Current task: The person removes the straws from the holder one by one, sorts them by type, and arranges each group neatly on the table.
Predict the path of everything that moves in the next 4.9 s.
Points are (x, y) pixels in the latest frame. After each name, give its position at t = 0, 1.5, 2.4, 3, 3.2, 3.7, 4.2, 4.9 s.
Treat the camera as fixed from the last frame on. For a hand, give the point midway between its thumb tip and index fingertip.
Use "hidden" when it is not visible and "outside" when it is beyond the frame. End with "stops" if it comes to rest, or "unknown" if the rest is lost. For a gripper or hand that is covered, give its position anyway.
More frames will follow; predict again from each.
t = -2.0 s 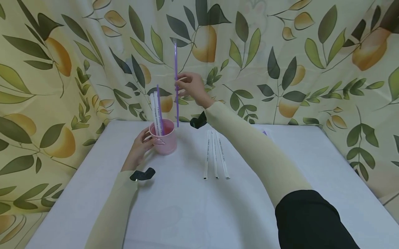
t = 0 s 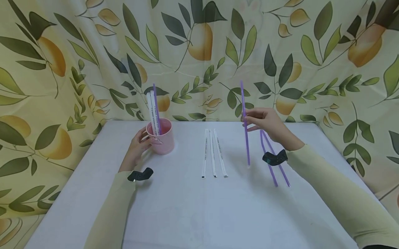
purple straw: (245, 123) (285, 144) (286, 155) (285, 156) stops
right hand: (249, 117) (288, 135) (288, 145) (286, 146) (286, 146) (286, 147) (286, 146) (290, 139)

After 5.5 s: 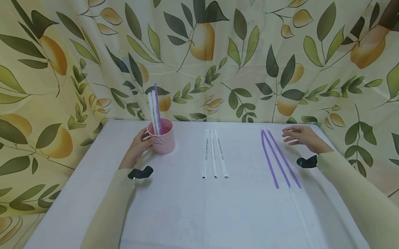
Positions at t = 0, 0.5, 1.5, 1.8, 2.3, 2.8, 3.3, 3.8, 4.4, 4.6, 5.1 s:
right hand: (290, 131) (276, 120) (228, 112) (218, 110) (202, 107) (192, 106) (183, 107) (172, 107) (165, 109) (165, 110) (165, 112)

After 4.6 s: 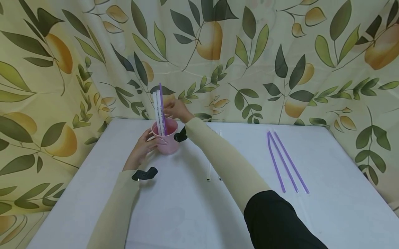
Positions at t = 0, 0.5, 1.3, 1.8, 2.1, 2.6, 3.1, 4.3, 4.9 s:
purple straw: (163, 109) (162, 109) (167, 102) (167, 97) (168, 92) (175, 82) (179, 78) (215, 113) (255, 124)
right hand: (170, 110) (170, 112) (173, 104) (173, 96) (175, 90) (181, 78) (185, 75) (220, 108) (259, 116)

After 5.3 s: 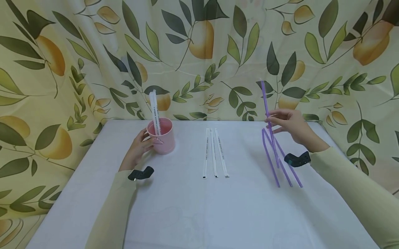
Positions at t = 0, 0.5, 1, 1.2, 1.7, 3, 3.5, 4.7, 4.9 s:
purple straw: (270, 124) (289, 133) (297, 142) (296, 143) (294, 150) (289, 156) stops
right hand: (273, 117) (291, 124) (298, 133) (296, 136) (294, 141) (295, 144) (294, 138) (247, 117) (234, 117)

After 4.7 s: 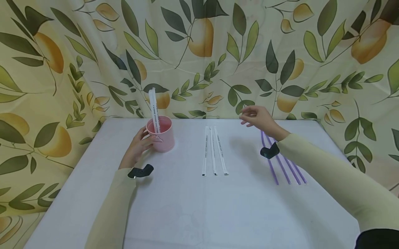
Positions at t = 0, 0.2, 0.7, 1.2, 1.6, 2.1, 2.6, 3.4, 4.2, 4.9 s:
right hand: (247, 116) (233, 115) (201, 114) (181, 106) (179, 103) (173, 106) (167, 108) (165, 109) (163, 110) (167, 101)

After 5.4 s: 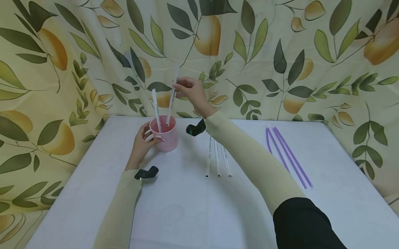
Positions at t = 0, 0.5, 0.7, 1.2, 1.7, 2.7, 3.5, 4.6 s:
white paper-wrapped straw: (173, 93) (192, 87) (201, 98) (227, 126) (236, 142) (234, 148) (233, 154) (233, 154)
right hand: (181, 84) (199, 81) (208, 91) (232, 113) (240, 129) (239, 137) (233, 127) (187, 103)

